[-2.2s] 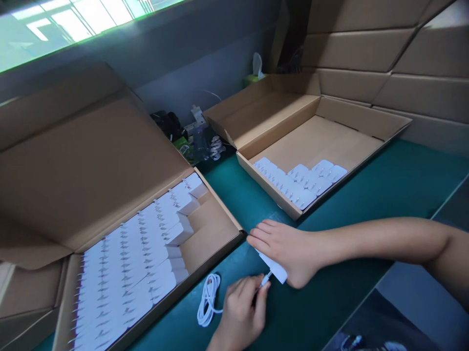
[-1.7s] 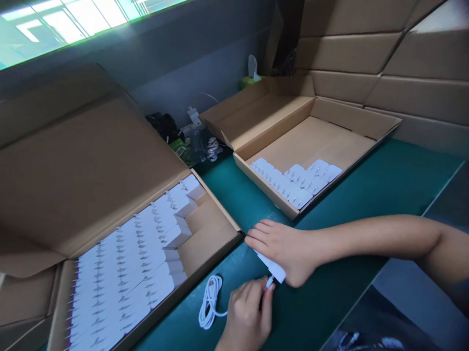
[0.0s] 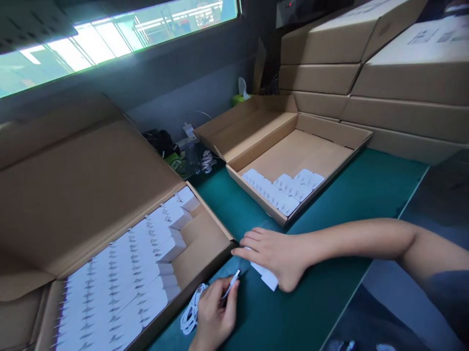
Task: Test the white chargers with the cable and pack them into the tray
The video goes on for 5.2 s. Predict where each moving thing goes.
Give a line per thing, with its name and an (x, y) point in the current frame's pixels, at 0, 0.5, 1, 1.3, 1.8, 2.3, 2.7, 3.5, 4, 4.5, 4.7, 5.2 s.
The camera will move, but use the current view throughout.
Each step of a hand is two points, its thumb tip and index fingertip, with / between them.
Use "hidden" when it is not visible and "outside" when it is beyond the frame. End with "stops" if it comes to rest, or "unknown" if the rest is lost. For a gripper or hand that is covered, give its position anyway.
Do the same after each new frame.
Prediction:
coiled white cable: (193, 310) (195, 306) (194, 309) (192, 315) (192, 309) (190, 311) (190, 315) stops
row of white chargers: (264, 272) (262, 258) (276, 273) (292, 150) (310, 152) (284, 163) (260, 173) hidden hidden hidden hidden hidden
row of white chargers: (170, 244) (170, 244) (170, 244) (170, 244) (170, 244) (170, 244) (170, 244) (170, 244) (168, 262) (167, 259) (167, 265) (263, 277)
right hand: (276, 282)/(234, 252) (291, 281)/(250, 230) (303, 292)/(259, 228) (302, 170)/(296, 127) (318, 160)/(305, 140) unknown

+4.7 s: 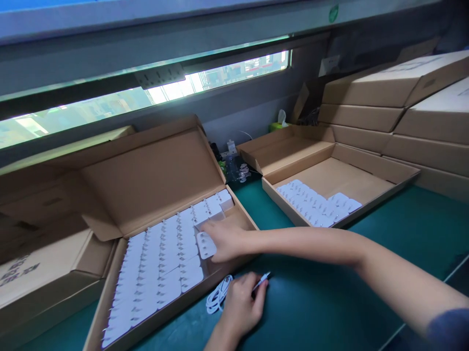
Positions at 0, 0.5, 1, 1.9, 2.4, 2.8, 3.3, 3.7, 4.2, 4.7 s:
coiled white cable: (219, 294) (219, 292) (222, 288) (222, 287) (223, 287) (223, 288) (222, 288) (222, 286) (223, 286) (225, 289)
row of white chargers: (206, 244) (290, 279) (292, 269) (275, 271) (276, 272) stops
left hand: (263, 283)/(266, 286) (262, 279)/(265, 280) (263, 277)/(265, 277) (262, 277)/(264, 276) (265, 279)/(268, 275) (267, 274)/(270, 275) (265, 277)/(269, 280) (264, 287)/(268, 288) (269, 294)/(274, 296) (273, 291)/(279, 292)
right hand: (212, 260)/(203, 237) (311, 311)/(282, 262) (303, 285)/(281, 259) (280, 296)/(270, 260) (280, 294)/(270, 261) (281, 296)/(269, 262) (281, 290)/(271, 264) stops

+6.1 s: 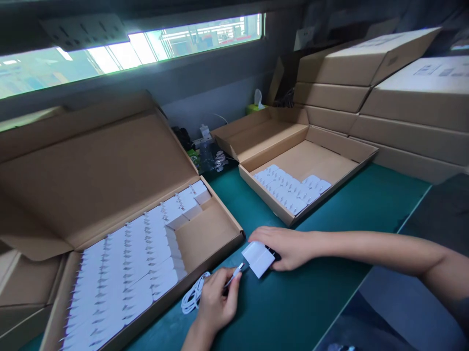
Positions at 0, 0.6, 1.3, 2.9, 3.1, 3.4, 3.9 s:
coiled white cable: (194, 293) (193, 298) stops
row of white chargers: (258, 258) (284, 157) hidden (252, 172) stops
left hand: (236, 276)/(238, 280) (238, 276)/(240, 280) (239, 277)/(242, 281) (244, 279)/(246, 280) (244, 281)/(246, 281) (244, 282)/(246, 281) (230, 266)/(228, 266)
right hand: (274, 271)/(248, 245) (288, 161)/(279, 150) unknown

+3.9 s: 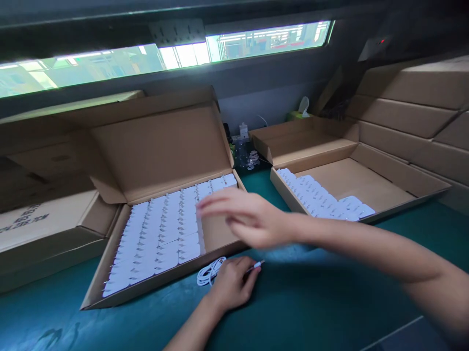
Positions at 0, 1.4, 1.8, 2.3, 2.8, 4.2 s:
row of white chargers: (230, 181) (283, 266) (281, 268) (282, 269) stops
left hand: (248, 254)/(244, 254) (257, 263)/(257, 264) (261, 272)/(265, 273) (263, 274)/(267, 272) (268, 268)/(270, 270) (267, 288)/(266, 295)
right hand: (234, 219)/(209, 208) (294, 280)/(273, 256) (287, 295)/(276, 259) (286, 295)/(277, 261) (284, 292)/(275, 262) (286, 293)/(277, 266)

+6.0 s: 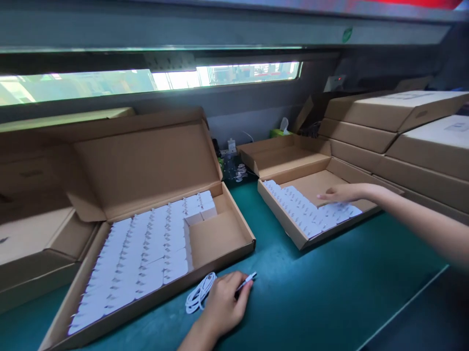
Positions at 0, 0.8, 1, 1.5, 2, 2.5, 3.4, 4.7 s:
row of white chargers: (207, 205) (206, 209) (206, 212) (220, 208) (295, 281) (291, 284) (272, 280) (272, 276)
left hand: (250, 283)/(251, 287) (251, 292)/(251, 294) (250, 291)/(250, 294) (248, 282)/(249, 287) (247, 277)/(247, 280) (248, 279)/(249, 282) (248, 274)/(250, 273) (251, 281)/(255, 282)
right hand: (314, 193)/(326, 197) (204, 223)/(196, 201) (208, 225)/(198, 204) (224, 229)/(211, 194) (313, 318)/(284, 259) (308, 309)/(264, 262) (283, 299)/(249, 260) (280, 291)/(257, 264)

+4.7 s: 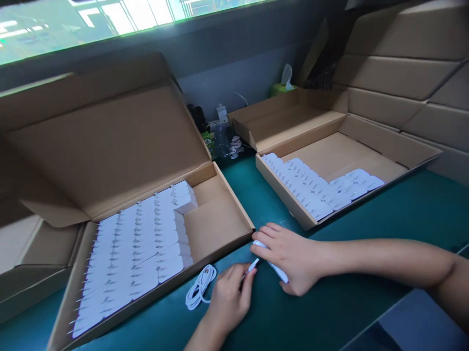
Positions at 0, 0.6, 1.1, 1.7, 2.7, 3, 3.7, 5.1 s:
coiled white cable: (201, 287) (209, 292) (207, 291) (212, 295) (201, 290) (196, 292) (196, 295) (197, 287)
row of white chargers: (273, 263) (272, 264) (273, 263) (273, 263) (271, 262) (279, 260) (276, 259) (307, 163)
left hand: (251, 273)/(255, 274) (264, 270)/(266, 276) (260, 284)/(265, 284) (270, 290)/(274, 289) (246, 272)/(250, 275) (244, 271)/(245, 278) (245, 271)/(246, 273) (246, 270)/(249, 273)
right hand: (282, 282)/(257, 255) (282, 281)/(262, 260) (283, 282)/(261, 259) (282, 283)/(260, 258) (283, 286)/(254, 257) (299, 285)/(253, 236) (300, 284)/(266, 219) (295, 157)/(291, 154)

